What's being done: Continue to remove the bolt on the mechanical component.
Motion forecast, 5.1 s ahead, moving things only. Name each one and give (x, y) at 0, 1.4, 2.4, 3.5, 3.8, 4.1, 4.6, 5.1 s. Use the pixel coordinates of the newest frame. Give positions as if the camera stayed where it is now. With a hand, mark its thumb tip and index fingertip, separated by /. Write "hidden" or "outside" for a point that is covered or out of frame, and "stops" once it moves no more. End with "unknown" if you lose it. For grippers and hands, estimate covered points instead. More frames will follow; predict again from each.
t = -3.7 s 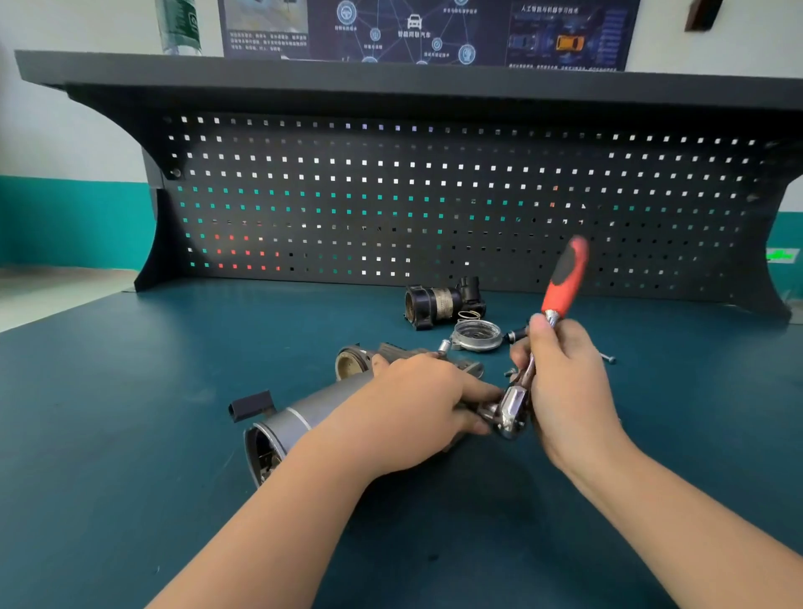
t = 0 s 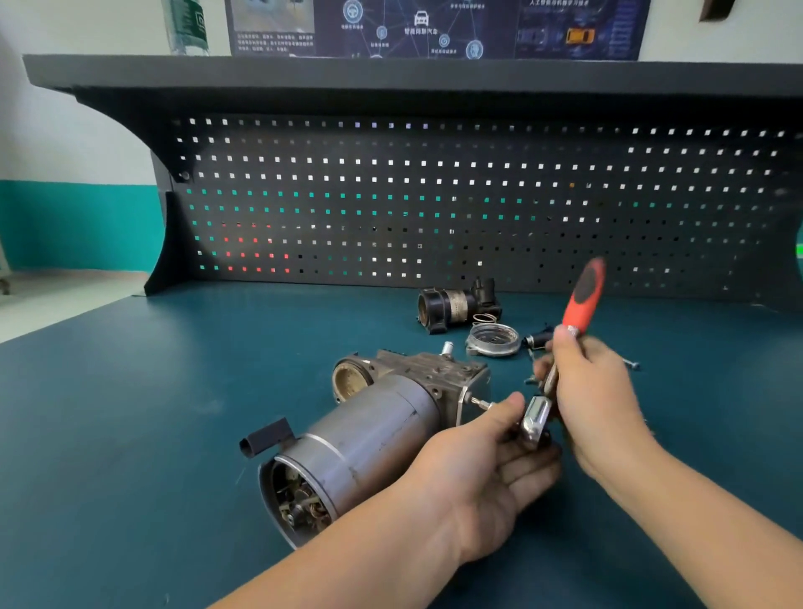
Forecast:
ratchet wrench with red and black handle: hidden (568, 316) (570, 349) (556, 336) (560, 376) (550, 347) (564, 359) (575, 321)

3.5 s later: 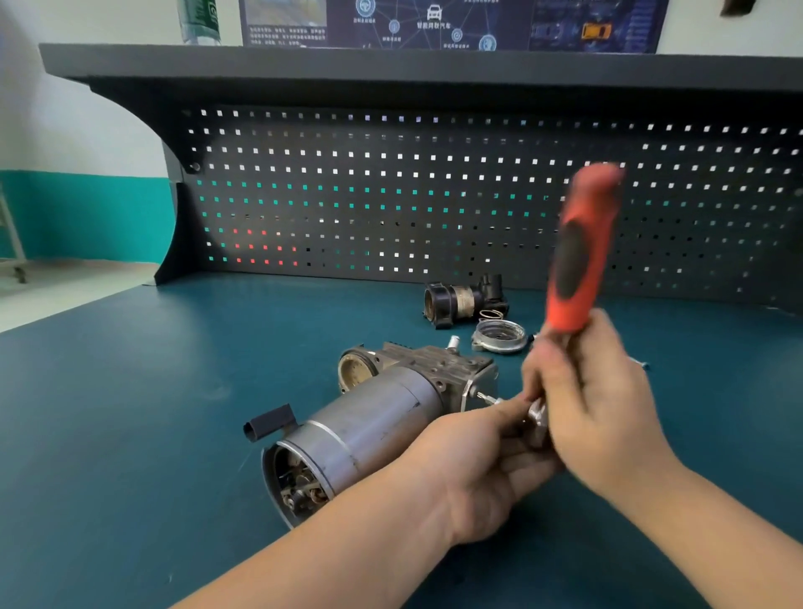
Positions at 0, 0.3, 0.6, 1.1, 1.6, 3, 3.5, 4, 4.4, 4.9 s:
ratchet wrench with red and black handle: (563, 329) (566, 372) (557, 340) (571, 355) (583, 317) (580, 309) (525, 353) (578, 328) (572, 306) (529, 350)
left hand: (542, 400)/(559, 415) (539, 405)/(560, 418) (546, 389)/(564, 410) (537, 402)/(550, 414) (537, 398)/(551, 411) (543, 401)/(560, 411) (539, 397)/(569, 412) (536, 401)/(554, 415) (538, 394)/(554, 406) (532, 384)/(554, 398)
right hand: (534, 336)/(540, 354) (558, 352)/(550, 372) (532, 345)/(533, 355) (566, 337)/(552, 358) (572, 312)/(561, 335) (560, 309)/(552, 334) (510, 363)/(510, 366) (566, 321)/(554, 340) (552, 309)/(546, 332) (514, 359)/(513, 359)

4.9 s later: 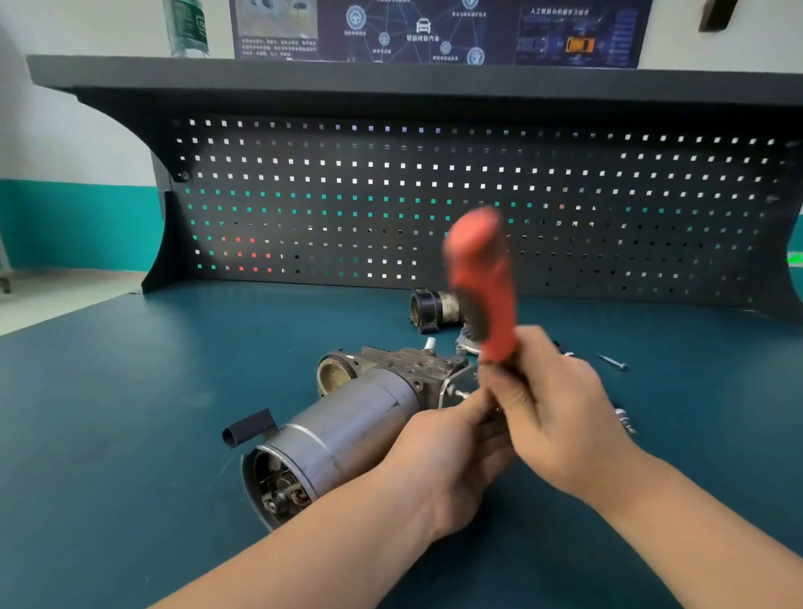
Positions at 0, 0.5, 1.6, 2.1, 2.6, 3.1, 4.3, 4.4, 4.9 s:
ratchet wrench with red and black handle: (497, 349) (545, 356) (495, 357) (541, 354) (531, 323) (547, 315) (545, 340) (538, 376) (524, 323)
left hand: (505, 383)/(526, 397) (508, 402)/(522, 413) (517, 402)/(544, 401) (517, 403)/(534, 414) (514, 400)/(534, 410) (520, 396)/(534, 413) (522, 398)/(540, 419) (521, 396)/(548, 421) (519, 398)/(539, 413)
right hand: (482, 358)/(482, 358) (541, 342)/(526, 360) (480, 369)/(483, 368) (521, 339)/(520, 363) (507, 337)/(517, 357) (522, 320)/(525, 343) (532, 328)/(526, 360) (521, 357)/(519, 380) (500, 342)/(510, 357)

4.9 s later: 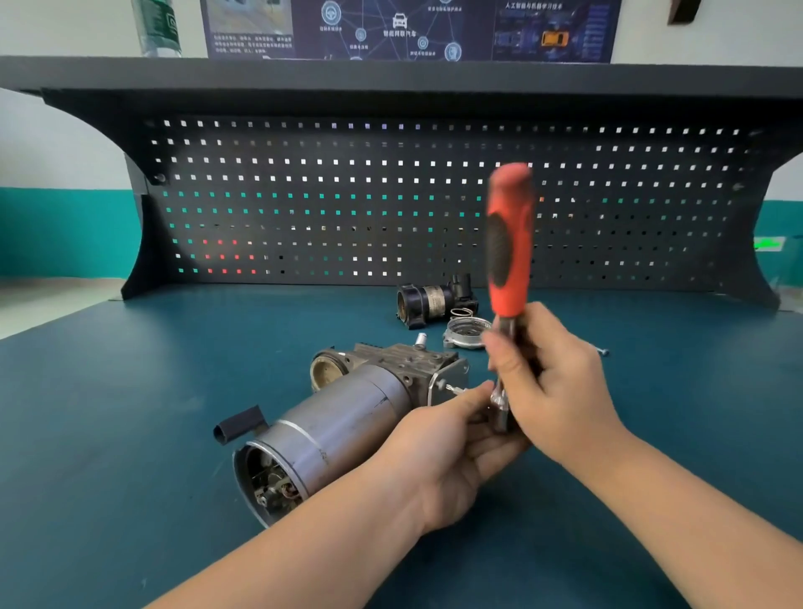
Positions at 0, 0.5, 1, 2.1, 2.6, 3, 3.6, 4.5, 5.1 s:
ratchet wrench with red and black handle: (506, 314) (519, 308) (519, 367) (516, 316) (533, 343) (531, 306) (491, 338) (536, 309) (543, 353)
left hand: (504, 386)/(523, 400) (503, 382)/(521, 397) (505, 389)/(526, 401) (508, 383)/(521, 401) (505, 383)/(531, 402) (508, 391)/(529, 406) (507, 386)/(527, 401) (503, 390)/(522, 408) (471, 398)/(496, 405)
right hand: (484, 333)/(494, 347) (490, 325)/(497, 338) (508, 347)/(501, 366) (494, 329)/(498, 344) (519, 328)/(512, 350) (502, 313)/(506, 337) (475, 354)/(480, 354) (518, 306)/(512, 330) (532, 342)/(521, 361)

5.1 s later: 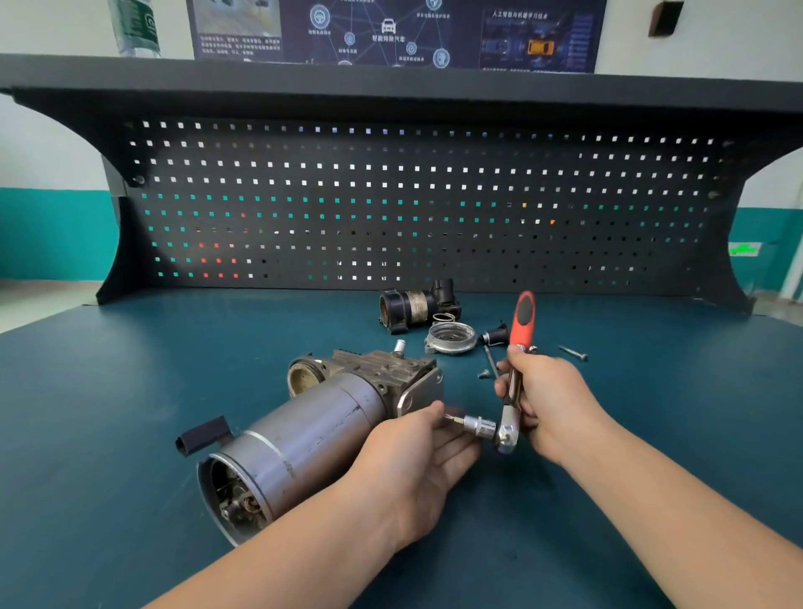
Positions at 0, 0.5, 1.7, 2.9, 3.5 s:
ratchet wrench with red and black handle: (517, 360) (611, 349) (612, 384) (596, 393) (615, 388)
metal compressor with silver cylindrical motor: (320, 427) (320, 427) (320, 427) (320, 427) (345, 425)
square metal cover plate: (420, 393) (417, 403) (419, 464) stops
left hand: (447, 405)/(472, 413) (459, 458)/(480, 437) (521, 328)/(501, 336) (456, 363)/(456, 367) (476, 401)/(433, 392)
right hand: (508, 348)/(498, 367) (599, 343)/(591, 349) (595, 365)/(604, 351) (591, 392)/(613, 376) (449, 354)/(438, 337)

